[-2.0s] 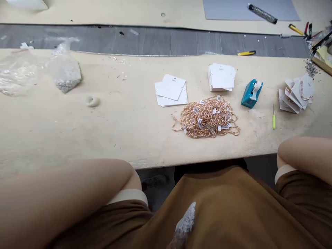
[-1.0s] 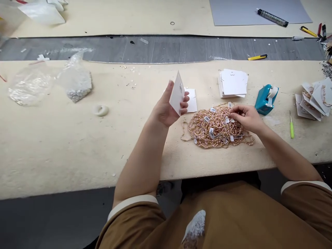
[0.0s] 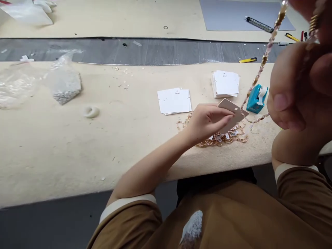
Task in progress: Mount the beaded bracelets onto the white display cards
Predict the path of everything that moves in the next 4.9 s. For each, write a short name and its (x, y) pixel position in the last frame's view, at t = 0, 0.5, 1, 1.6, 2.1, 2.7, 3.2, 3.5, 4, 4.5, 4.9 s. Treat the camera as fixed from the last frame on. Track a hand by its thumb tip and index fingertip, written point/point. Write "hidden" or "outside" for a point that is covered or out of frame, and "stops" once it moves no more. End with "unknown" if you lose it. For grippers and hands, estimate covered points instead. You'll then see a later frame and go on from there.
white display card: (232, 115) (225, 107) (174, 74) (183, 82) (202, 88) (227, 96) (227, 98) (225, 97) (223, 83) (229, 95) (231, 101)
pink and gold beaded bracelet: (266, 59) (237, 63) (181, 85) (181, 83) (208, 80) (237, 98) (233, 104) (233, 102) (243, 90) (238, 90) (240, 94)
left hand: (234, 117)/(237, 116) (226, 103)/(228, 104) (145, 62)/(171, 67) (119, 61)/(172, 69) unknown

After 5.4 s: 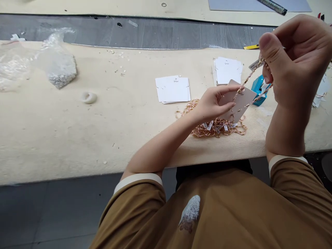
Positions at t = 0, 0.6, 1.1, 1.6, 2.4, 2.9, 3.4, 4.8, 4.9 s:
white display card: (238, 102) (239, 111) (228, 138) (229, 128) (229, 131) (229, 135) (229, 130) (227, 134) (227, 132)
pink and gold beaded bracelet: (248, 93) (243, 87) (235, 127) (230, 128) (230, 125) (230, 130) (228, 125) (227, 135) (225, 134)
left hand: (233, 104)/(244, 89) (243, 115)/(245, 93) (232, 137)/(232, 121) (229, 122)/(227, 113) (234, 130)/(225, 117) (232, 134)/(234, 118) (231, 129)/(230, 115) (232, 124)/(227, 119) (232, 124)/(225, 119)
right hand: (256, 29)/(264, 52) (268, 33)/(273, 39) (243, 109)/(242, 99) (239, 105)/(241, 98) (238, 100)/(235, 99) (239, 114)/(236, 116) (236, 122)/(238, 120) (229, 119)/(229, 119) (229, 117)/(231, 118)

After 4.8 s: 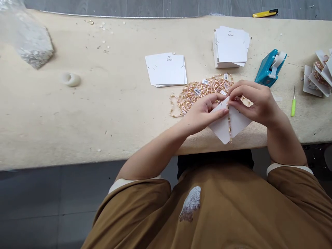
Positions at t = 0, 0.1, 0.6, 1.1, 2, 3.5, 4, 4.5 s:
white display card: (229, 122) (228, 119) (227, 120) (231, 128) (226, 129) (230, 87) (236, 91) (236, 96)
pink and gold beaded bracelet: (229, 123) (227, 122) (224, 122) (227, 126) (226, 127) (230, 72) (241, 68) (242, 73)
left hand: (236, 108)/(229, 104) (235, 109)/(226, 104) (237, 118)/(228, 113) (238, 128)/(231, 118) (238, 124)/(226, 115) (211, 88)/(214, 67) (229, 103)/(225, 80) (231, 117)/(229, 87)
right hand: (232, 103)/(232, 104) (232, 102)/(234, 102) (232, 104)/(234, 105) (237, 112)/(237, 113) (234, 113)/(234, 111) outside/(240, 5) unknown

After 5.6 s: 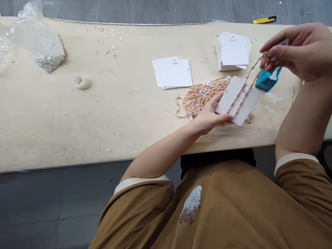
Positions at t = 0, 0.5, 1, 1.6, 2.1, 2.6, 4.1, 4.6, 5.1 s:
white display card: (239, 101) (239, 103) (238, 104) (238, 104) (233, 110) (232, 122) (234, 118) (229, 90) (195, 63)
pink and gold beaded bracelet: (246, 88) (245, 96) (246, 97) (242, 106) (238, 117) (227, 124) (223, 119) (214, 102) (199, 82)
left hand: (238, 117)/(233, 92) (239, 119)/(233, 92) (239, 120)/(232, 94) (237, 121)/(234, 94) (236, 109)/(230, 104) (228, 120)/(228, 112) (231, 119)/(223, 105) (223, 99)/(210, 88) (195, 74)/(181, 64)
right hand: (263, 55)/(262, 52) (266, 64)/(263, 65) (267, 60)/(274, 53) (250, 80)/(245, 69) (232, 101)/(239, 90) (235, 102)/(236, 105) (234, 105)/(231, 103) (228, 87)/(231, 82) (229, 95)/(230, 93)

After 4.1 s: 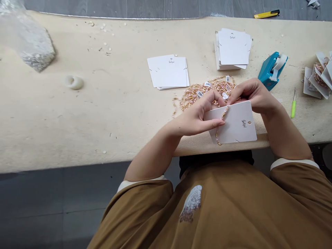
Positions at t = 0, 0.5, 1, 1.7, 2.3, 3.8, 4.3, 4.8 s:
white display card: (231, 123) (226, 94) (191, 64) (213, 83) (213, 84) (232, 99) (228, 102) (208, 85)
pink and gold beaded bracelet: (220, 124) (211, 106) (196, 85) (213, 93) (213, 95) (224, 110) (223, 117) (218, 104)
left hand: (228, 125)/(220, 110) (220, 105)/(208, 90) (190, 78)/(176, 66) (214, 96)/(202, 77) (217, 96)/(208, 79) (220, 100)/(224, 89) (221, 96)/(209, 72) (221, 105)/(219, 78)
right hand: (231, 110)/(229, 107) (226, 91)/(229, 85) (227, 99)/(228, 96) (229, 91)/(233, 88) (230, 86)/(234, 83) (233, 115)/(218, 90) (228, 116)/(216, 97) (222, 105)/(217, 94)

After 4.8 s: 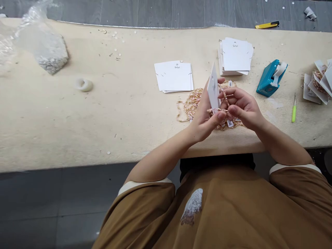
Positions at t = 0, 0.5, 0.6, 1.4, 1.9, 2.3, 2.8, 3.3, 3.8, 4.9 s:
white display card: (213, 90) (225, 87) (222, 91) (202, 90) (205, 88) (193, 76) (190, 72) (203, 83) (220, 100) (222, 101)
pink and gold beaded bracelet: (222, 107) (228, 98) (227, 98) (212, 103) (213, 97) (205, 95) (207, 97) (216, 98) (222, 109) (220, 108)
left hand: (226, 108)/(223, 83) (215, 101)/(224, 96) (218, 97)/(223, 98) (214, 87)/(208, 83) (218, 90)/(211, 90) (208, 84)/(199, 74) (208, 87)/(202, 87) (220, 93)/(211, 87) (233, 107)/(225, 103) (232, 115)/(229, 106)
right hand: (226, 109)/(221, 98) (229, 103)/(226, 100) (230, 101)/(227, 98) (221, 113)/(215, 112) (218, 112)/(217, 116) (225, 108)/(230, 104) (215, 117)/(215, 115) (230, 104)/(228, 103) (229, 105)/(224, 106) (228, 105)/(224, 107)

